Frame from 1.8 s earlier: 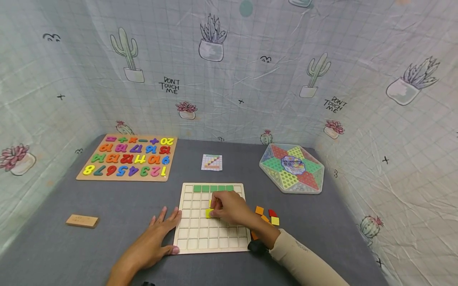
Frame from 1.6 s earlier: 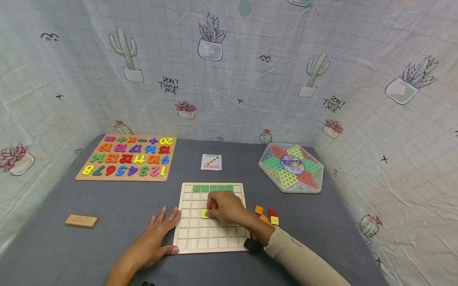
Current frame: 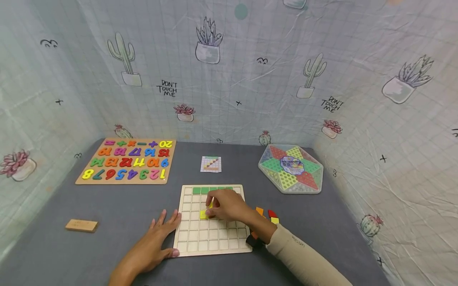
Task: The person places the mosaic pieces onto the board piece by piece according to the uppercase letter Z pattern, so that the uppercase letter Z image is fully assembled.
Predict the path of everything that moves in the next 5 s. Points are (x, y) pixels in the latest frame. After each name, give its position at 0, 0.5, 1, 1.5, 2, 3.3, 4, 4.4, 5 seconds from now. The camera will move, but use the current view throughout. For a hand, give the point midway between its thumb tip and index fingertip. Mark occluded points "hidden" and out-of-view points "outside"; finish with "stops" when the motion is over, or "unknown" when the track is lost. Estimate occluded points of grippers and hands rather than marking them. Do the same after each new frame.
red quarter-circle tile: (272, 214) (272, 214) (272, 214) (271, 214) (271, 216) (212, 219) (204, 222) stops
right hand: (206, 211) (239, 203) (262, 208) (271, 216) (269, 219) (214, 220) (202, 222) (202, 224) (217, 221)

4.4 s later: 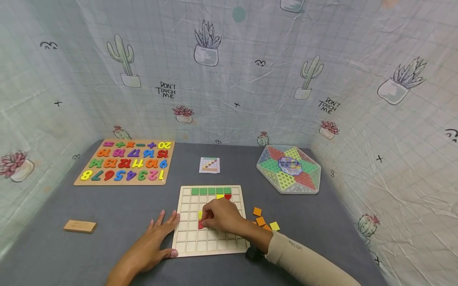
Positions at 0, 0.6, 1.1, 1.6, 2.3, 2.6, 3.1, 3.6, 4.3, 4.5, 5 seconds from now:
yellow square tile: (275, 226) (275, 226) (274, 226) (274, 225) (277, 228) (266, 225) (236, 223) (207, 225) (193, 225) stops
right hand: (200, 225) (216, 221) (247, 220) (267, 226) (275, 229) (264, 226) (235, 223) (206, 226) (193, 224) stops

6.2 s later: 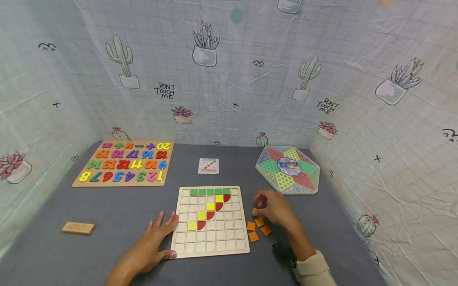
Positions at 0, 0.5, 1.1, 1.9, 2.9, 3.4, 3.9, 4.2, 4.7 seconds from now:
orange square tile: (256, 212) (255, 213) (253, 213) (210, 229) (194, 234) (190, 236) stops
right hand: (252, 210) (253, 214) (248, 213) (209, 229) (194, 232) (191, 236) (200, 236) (219, 230) (245, 227)

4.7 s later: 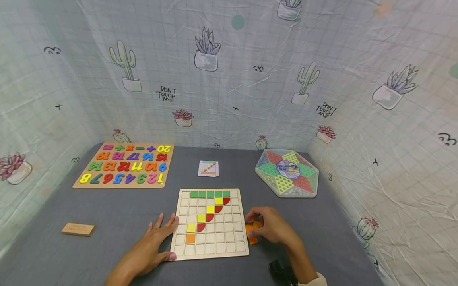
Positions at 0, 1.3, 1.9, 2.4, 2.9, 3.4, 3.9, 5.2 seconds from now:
orange square tile: (249, 229) (231, 233) (208, 235) (203, 238) stops
right hand: (244, 229) (229, 231) (207, 232) (202, 234) (199, 237) (205, 238) (233, 233) (249, 243)

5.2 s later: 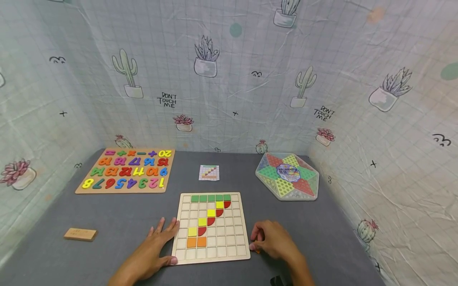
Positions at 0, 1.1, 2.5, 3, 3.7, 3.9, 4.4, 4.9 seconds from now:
orange square tile: (253, 246) (221, 236) (211, 242) stops
orange square tile: (260, 228) (260, 228) (260, 228) (260, 228) (259, 228) (251, 227) (235, 234) (232, 239)
right hand: (249, 246) (218, 234) (222, 234) (248, 228) (255, 230) (248, 228) (233, 232) (230, 238)

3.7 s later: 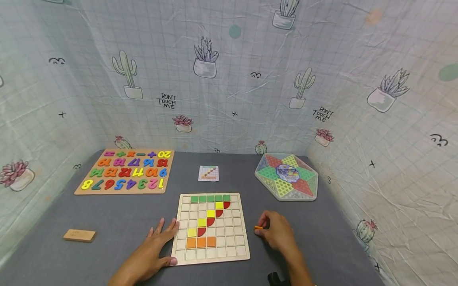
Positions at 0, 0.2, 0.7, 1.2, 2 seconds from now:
orange square tile: (258, 228) (250, 227) (235, 234) (232, 239) (230, 241)
right hand: (255, 230) (248, 229) (233, 233) (230, 239) (232, 237)

